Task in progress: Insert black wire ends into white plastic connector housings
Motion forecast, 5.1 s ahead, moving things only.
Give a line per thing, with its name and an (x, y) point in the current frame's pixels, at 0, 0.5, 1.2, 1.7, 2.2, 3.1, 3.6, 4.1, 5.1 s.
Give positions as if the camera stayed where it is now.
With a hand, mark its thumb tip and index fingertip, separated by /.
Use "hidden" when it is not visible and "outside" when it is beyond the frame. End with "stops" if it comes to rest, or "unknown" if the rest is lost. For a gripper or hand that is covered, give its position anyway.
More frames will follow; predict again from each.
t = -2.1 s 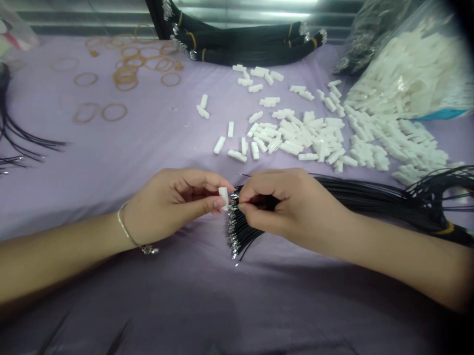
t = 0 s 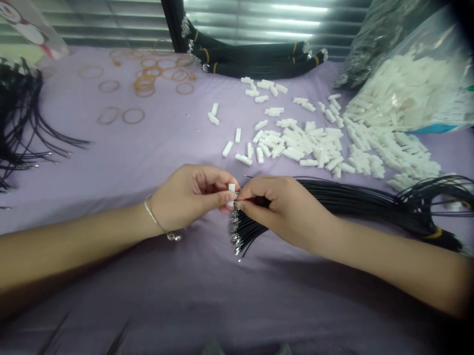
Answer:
black wire with metal terminal: (238, 201) (240, 198) (242, 199) (238, 200) (241, 190) hidden hidden hidden hidden
left hand: (237, 197)/(241, 196) (237, 195)/(243, 194) (237, 195)/(244, 194) (237, 197)/(242, 198) (235, 192)/(239, 186) (236, 198)/(250, 188) (237, 200)/(246, 194) (239, 202)/(246, 196) (241, 205)/(249, 202)
right hand: (242, 205)/(237, 214) (246, 201)/(243, 210) (248, 200)/(244, 209) (238, 200)/(241, 212) (252, 215)/(249, 222) (249, 191)/(249, 202) (249, 193)/(251, 203) (248, 197)/(253, 206) (247, 195)/(249, 206)

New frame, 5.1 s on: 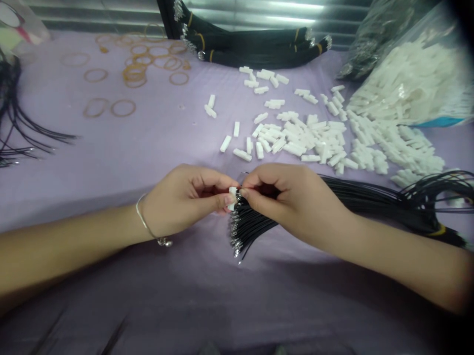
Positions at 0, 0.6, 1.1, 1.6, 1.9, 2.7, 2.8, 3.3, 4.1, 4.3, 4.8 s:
white plastic connector housing: (233, 198) (234, 203) (246, 217) (249, 159) (237, 176) (237, 179) (236, 178) (236, 180) (237, 183) stops
black wire with metal terminal: hidden hidden hidden (265, 179) (256, 183) hidden hidden hidden hidden hidden hidden
black wire with metal terminal: (241, 190) (241, 190) (252, 196) (268, 170) (266, 173) (260, 170) (261, 169) (256, 170) (252, 174) stops
left hand: (240, 204)/(249, 202) (239, 198)/(241, 196) (236, 215)/(259, 216) (254, 167)/(252, 164) (251, 178)/(249, 178) (242, 183)/(246, 177) (243, 184)/(246, 179) (243, 188)/(247, 180) (247, 190)/(251, 190) stops
right hand: (247, 194)/(248, 206) (246, 195)/(244, 205) (253, 201)/(251, 207) (249, 218)/(249, 227) (246, 220)/(247, 226) (258, 211)/(260, 220) (258, 211)/(256, 215) (264, 197)/(264, 209) (263, 193)/(266, 206) (259, 194)/(262, 206) (250, 195)/(248, 209)

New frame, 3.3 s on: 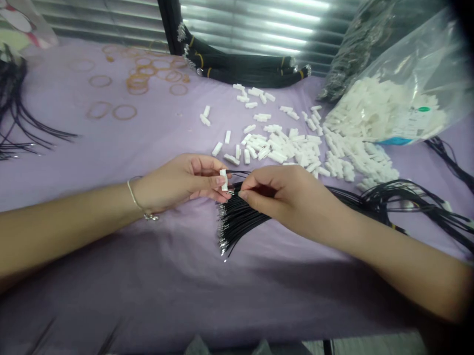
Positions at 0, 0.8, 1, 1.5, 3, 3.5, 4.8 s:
white plastic connector housing: (224, 179) (225, 183) (225, 184) (226, 185) (224, 180) (225, 184) (226, 189)
left hand: (230, 187)/(234, 181) (233, 189)/(237, 189) (233, 188)/(237, 189) (232, 190)/(237, 191) (231, 183)/(237, 181) (233, 189)/(237, 187) (232, 194)/(234, 195)
right hand: (247, 195)/(247, 205) (247, 192)/(249, 203) (244, 193)/(246, 204) (236, 194)/(234, 207) (242, 193)/(241, 201) (245, 185)/(247, 192) (243, 185)/(241, 195)

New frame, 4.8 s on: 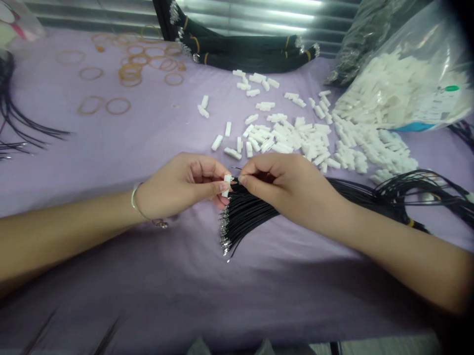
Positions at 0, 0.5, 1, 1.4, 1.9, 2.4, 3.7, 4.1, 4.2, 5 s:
white plastic connector housing: (227, 185) (226, 185) (227, 186) (226, 187) (227, 188) (228, 192) outside outside hidden hidden
black wire with metal terminal: hidden hidden hidden hidden hidden hidden outside (466, 208) hidden hidden
black wire with metal terminal: hidden hidden hidden hidden hidden hidden outside (472, 201) hidden hidden
left hand: (233, 191)/(235, 192) (232, 190)/(236, 193) (231, 191)/(237, 193) (233, 192)/(237, 193) (230, 192)/(237, 193) (234, 190)/(234, 196) (318, 222)/(323, 178) (306, 208)/(312, 181) (294, 204)/(298, 179) (239, 228)/(243, 215)
right hand: (245, 181)/(243, 192) (242, 179)/(242, 189) (243, 181)/(245, 194) (243, 184)/(244, 193) (241, 183)/(242, 193) (240, 182)/(241, 192) outside outside outside (336, 165)/(332, 165)

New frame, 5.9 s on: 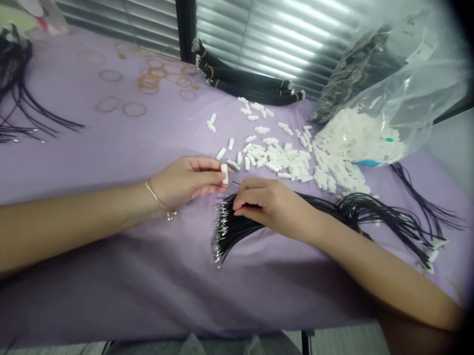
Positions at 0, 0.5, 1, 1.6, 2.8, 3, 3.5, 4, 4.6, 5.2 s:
white plastic connector housing: (224, 174) (228, 178) (228, 179) (228, 178) (228, 182) (228, 183) (229, 185) (229, 187) stops
left hand: (231, 178)/(230, 179) (234, 182)/(233, 184) (235, 182)/(235, 184) (235, 183)/(232, 186) (232, 184)/(233, 187) (232, 185)/(233, 189) (232, 190)/(234, 190) (233, 192)/(235, 192) (232, 194)/(234, 195) (231, 195)/(235, 197)
right hand: (238, 209)/(238, 215) (240, 195)/(239, 198) (242, 190)/(238, 196) (242, 189)/(242, 196) (243, 196)/(245, 201) (242, 198)/(244, 202) (242, 200)/(244, 204) (241, 198)/(241, 203) (241, 202)/(241, 207) (241, 202)/(239, 208)

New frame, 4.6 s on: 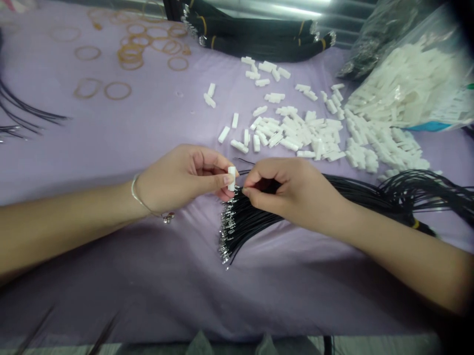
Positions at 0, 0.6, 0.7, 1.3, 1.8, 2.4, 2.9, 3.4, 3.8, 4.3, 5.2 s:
white plastic connector housing: (232, 178) (231, 180) (232, 181) (231, 181) (229, 175) (228, 167) (227, 169) (232, 180) (232, 181) (232, 182) (233, 188)
black wire with metal terminal: (242, 188) (242, 190) (242, 191) (236, 188) (239, 184) (249, 176) (241, 177) hidden hidden hidden hidden
black wire with metal terminal: hidden hidden hidden hidden hidden hidden (240, 197) (246, 175) (245, 175) (246, 177) (243, 183)
left hand: (236, 184)/(239, 186) (236, 185)/(241, 188) (235, 186)/(241, 189) (234, 185)/(240, 186) (235, 178)/(238, 180) (238, 172)/(234, 173) (236, 172)/(235, 175) (237, 182)/(243, 188) (236, 184)/(242, 186) (236, 185)/(240, 185) (236, 192)/(239, 194)
right hand: (249, 193)/(248, 199) (249, 193)/(247, 200) (249, 194)/(248, 201) (241, 190)/(238, 199) (250, 185)/(243, 188) (241, 219)/(239, 224) (245, 199)/(243, 209) (253, 180)/(253, 190) (252, 181)/(255, 189) (253, 183)/(258, 190) (247, 190)/(252, 196)

